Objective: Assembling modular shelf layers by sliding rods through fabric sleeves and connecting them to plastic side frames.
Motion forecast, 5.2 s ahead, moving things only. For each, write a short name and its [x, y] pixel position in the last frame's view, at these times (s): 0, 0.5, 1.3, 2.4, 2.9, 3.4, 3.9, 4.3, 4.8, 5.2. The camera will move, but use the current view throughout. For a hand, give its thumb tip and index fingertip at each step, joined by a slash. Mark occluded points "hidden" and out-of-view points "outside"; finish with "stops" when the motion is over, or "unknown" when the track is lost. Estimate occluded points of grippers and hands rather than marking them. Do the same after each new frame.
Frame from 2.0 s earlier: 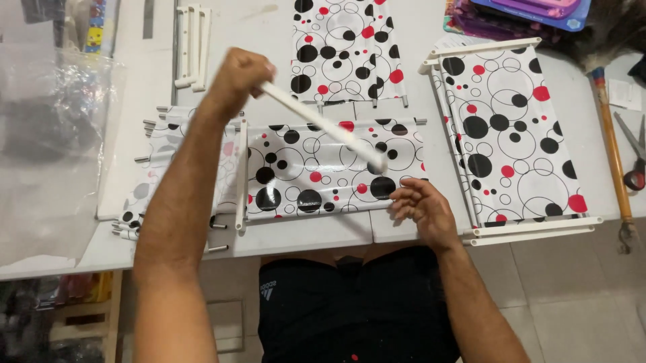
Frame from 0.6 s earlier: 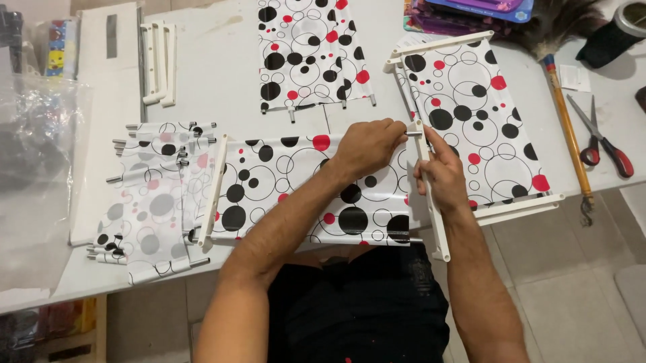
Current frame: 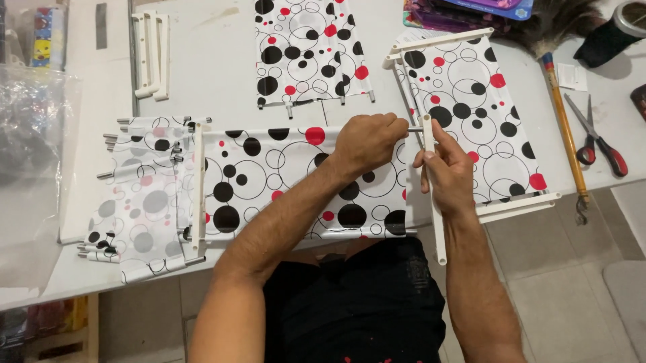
white plastic side frame: [434, 190] [436, 188] [387, 161] [384, 152] [379, 150] [384, 153] [386, 152] [386, 149] [383, 149] [376, 145]
circle-patterned shelf panel with rods: [307, 185] [301, 189] [284, 171] [282, 181] [277, 186] [303, 181] [307, 183] [309, 180] [287, 189] [279, 186]
pale patterned fabric sleeve with rods: [147, 203] [147, 203] [147, 203] [147, 203] [147, 203] [147, 203] [141, 213] [135, 186] [137, 177] [137, 177]
left hand: [407, 127]/[399, 134] [399, 120]/[398, 135] [356, 112]/[355, 119] [393, 199]/[389, 194] [396, 198]/[388, 193] [229, 239]/[205, 233] [132, 226]/[141, 217] [127, 149]/[128, 143] [367, 214]/[363, 202] [386, 194]/[386, 193]
right hand: [431, 155]/[433, 120] [431, 152]/[438, 113] [395, 165]/[412, 126] [399, 210]/[403, 191] [395, 203]/[401, 185] [398, 193]/[400, 175] [397, 190]/[407, 167] [398, 187]/[408, 169] [398, 199]/[407, 171] [398, 201]/[404, 175]

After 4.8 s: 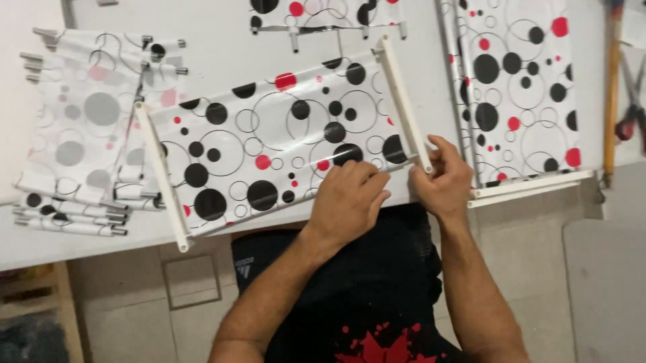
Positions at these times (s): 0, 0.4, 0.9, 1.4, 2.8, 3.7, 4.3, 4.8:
white plastic side frame: [407, 105] [400, 100] [405, 94] [406, 95] [400, 97] [509, 146] [518, 143] [522, 207]
circle-patterned shelf panel with rods: [283, 144] [276, 140] [276, 136] [277, 136] [284, 140] [336, 180] [340, 178] [338, 237]
left hand: [385, 188]/[382, 173] [404, 161]/[403, 160] [409, 161]/[409, 159] [408, 160]/[410, 157] [181, 214]/[151, 205] [149, 258]/[202, 213] [165, 252]/[208, 203] [7, 338]/[108, 225]
right hand: [415, 167]/[431, 136] [415, 170]/[426, 140] [413, 165]/[418, 143] [414, 165]/[419, 144] [408, 139]/[417, 129] [503, 189]/[474, 162] [518, 190]/[482, 171] [566, 195]/[501, 154]

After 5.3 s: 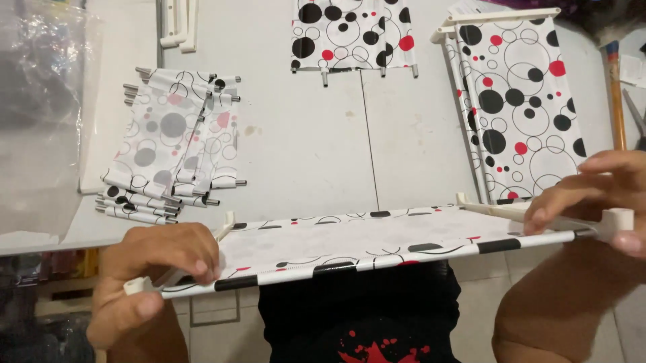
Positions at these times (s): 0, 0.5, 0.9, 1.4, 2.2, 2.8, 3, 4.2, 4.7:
white plastic side frame: [530, 215] [514, 216] [513, 201] [504, 177] [530, 151] [494, 170] [400, 178] [359, 136] [358, 135]
circle-patterned shelf panel with rods: [358, 245] [362, 247] [369, 239] [362, 213] [364, 179] [376, 85] [306, 66] [396, 41] [394, 42]
left hand: [157, 305]/[205, 277] [184, 320]/[233, 296] [213, 302]/[254, 284] [181, 251]/[234, 223] [213, 199]/[248, 184] [232, 187]/[204, 144] [287, 137]/[280, 106] [316, 124]/[309, 125] [314, 129]/[304, 137]
right hand: [614, 240]/[581, 175] [594, 249]/[530, 237] [574, 232]/[526, 238] [594, 186]/[539, 161] [485, 169]/[490, 162] [520, 144]/[520, 109] [418, 155]/[419, 133] [406, 115]/[405, 115] [408, 120]/[405, 119]

